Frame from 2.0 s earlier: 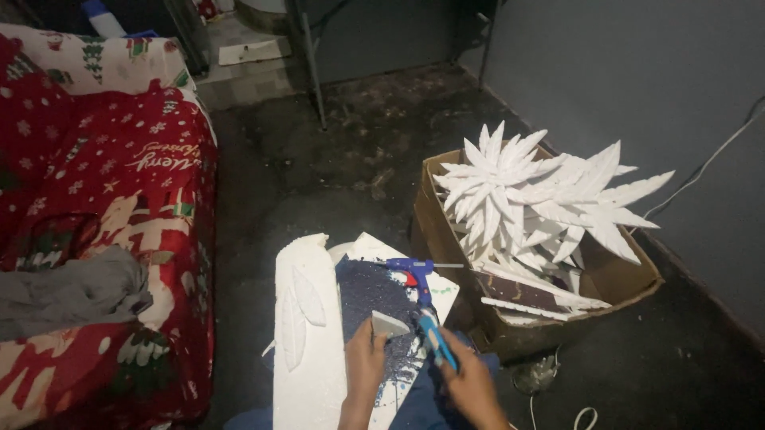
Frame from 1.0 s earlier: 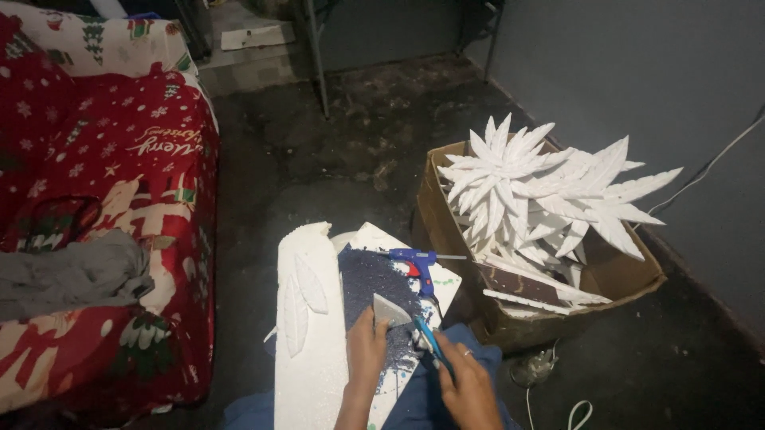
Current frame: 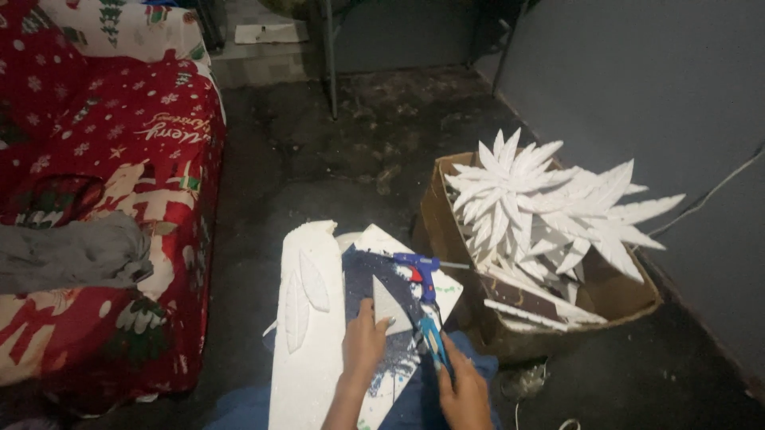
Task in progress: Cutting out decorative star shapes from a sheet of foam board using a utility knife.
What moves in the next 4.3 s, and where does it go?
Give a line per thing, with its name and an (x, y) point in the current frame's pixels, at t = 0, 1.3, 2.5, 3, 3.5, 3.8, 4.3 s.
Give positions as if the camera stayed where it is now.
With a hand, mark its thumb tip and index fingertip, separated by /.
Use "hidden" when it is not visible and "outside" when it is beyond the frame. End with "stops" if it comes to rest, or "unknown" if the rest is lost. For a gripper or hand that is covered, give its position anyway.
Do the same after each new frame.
blue utility knife: (434, 343) (405, 310) (408, 317) (408, 323) (410, 327) (412, 332) (415, 345)
left hand: (388, 318)/(374, 306) (382, 309)/(369, 288) (381, 309)/(369, 290) (381, 310)/(371, 289) (376, 312)/(379, 284) stops
right hand: (443, 365)/(443, 331) (422, 343)/(412, 309) (433, 351)/(413, 315) (425, 360)/(414, 321) (423, 365)/(416, 329) (423, 377)/(419, 335) (434, 390)/(424, 348)

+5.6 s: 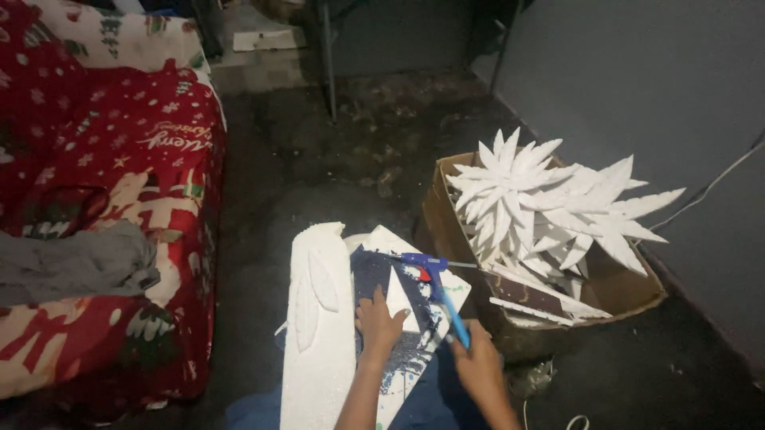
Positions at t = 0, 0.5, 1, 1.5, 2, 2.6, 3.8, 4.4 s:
blue utility knife: (454, 318) (441, 292) (447, 295) (459, 286) (431, 334) (447, 380) (444, 372) (438, 366)
triangular white foam piece: (400, 303) (409, 307) (408, 316) (390, 313) (393, 321) (403, 327) (399, 320) (397, 319)
left hand: (406, 309)/(376, 286) (402, 303)/(402, 297) (400, 312)/(403, 309) (384, 311)/(369, 300) (388, 329)/(377, 308) (402, 329)/(403, 324) (400, 324)/(401, 321) (397, 326)/(401, 323)
right hand: (453, 342)/(457, 332) (415, 315)/(427, 304) (424, 323)/(433, 314) (438, 315)/(442, 301) (426, 344)/(426, 335) (450, 369)/(440, 352) (448, 365)/(432, 346) (439, 354)/(423, 338)

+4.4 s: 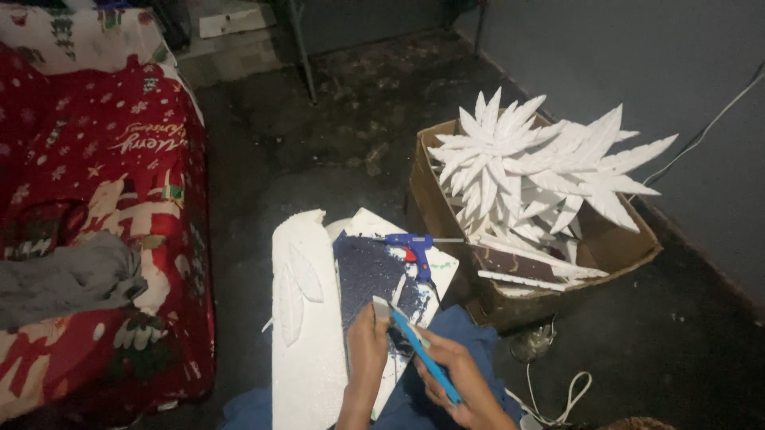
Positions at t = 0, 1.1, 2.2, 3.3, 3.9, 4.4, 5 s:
blue utility knife: (423, 354) (429, 358) (447, 353) (405, 337) (402, 333) stops
right hand: (421, 342)/(407, 326) (429, 350)/(418, 333) (447, 342)/(437, 320) (432, 380)/(414, 334) (430, 378)/(410, 333) (424, 365)/(407, 325) (433, 374)/(412, 331)

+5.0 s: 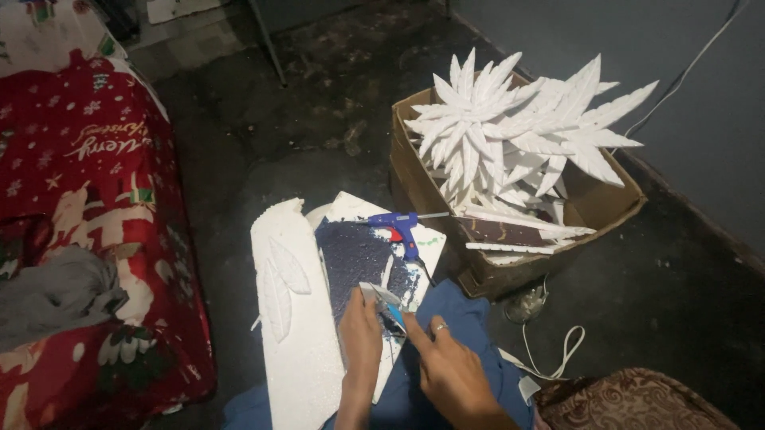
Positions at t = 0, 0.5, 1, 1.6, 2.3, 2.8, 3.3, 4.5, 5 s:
blue utility knife: (394, 315) (394, 312) (398, 318) (395, 312) (399, 314) (399, 308) (405, 314) (418, 335) (413, 333)
right hand: (430, 356)/(405, 315) (425, 354)/(402, 313) (433, 356)/(407, 316) (428, 354)/(402, 310) (431, 351)/(407, 313) (434, 350)/(407, 308) (435, 352)/(415, 314) (421, 327)/(403, 308) (415, 333)/(395, 311)

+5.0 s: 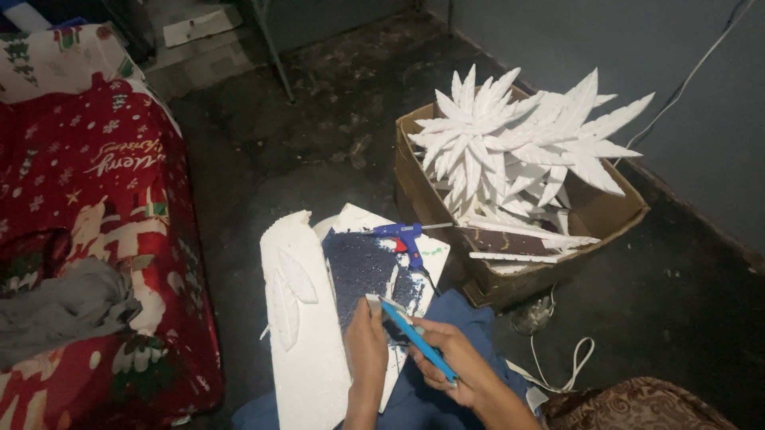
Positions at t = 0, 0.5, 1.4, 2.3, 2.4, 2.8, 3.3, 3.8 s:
blue utility knife: (417, 339) (428, 349) (422, 354) (416, 355) (416, 355) (414, 356) (406, 355) (427, 323)
left hand: (373, 307)/(378, 312) (376, 308)/(378, 317) (372, 311)/(367, 305) stops
right hand: (418, 338)/(400, 318) (430, 336)/(412, 326) (420, 348)/(412, 325) (412, 346)/(400, 325) (413, 348)/(400, 328) (410, 345)/(395, 326) (401, 343)/(380, 326) (426, 317)/(414, 302)

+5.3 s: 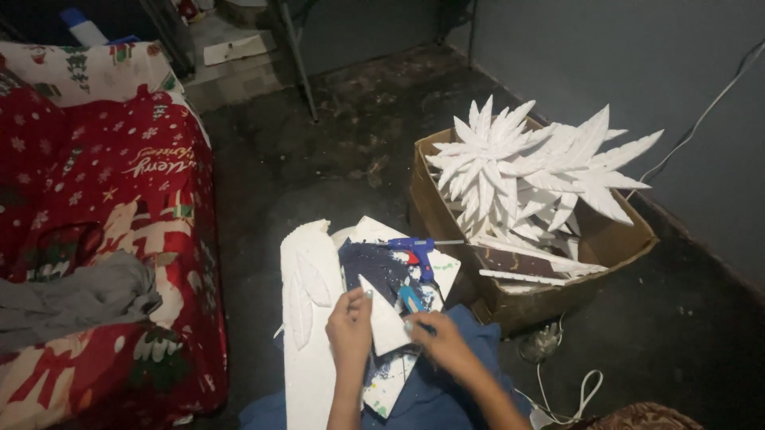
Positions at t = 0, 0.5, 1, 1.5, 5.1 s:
blue utility knife: (414, 306) (428, 308) (439, 316) (498, 301) (620, 319)
triangular white foam piece: (385, 321) (396, 318) (408, 323) (460, 306) (574, 314)
left hand: (367, 296)/(366, 293) (370, 296)/(370, 290) (357, 285)/(366, 279) (382, 289)/(381, 276) (432, 278)/(433, 255)
right hand: (408, 326)/(401, 323) (419, 322)/(418, 330) (432, 325)/(436, 333) (482, 316)/(485, 325) (570, 328)/(571, 319)

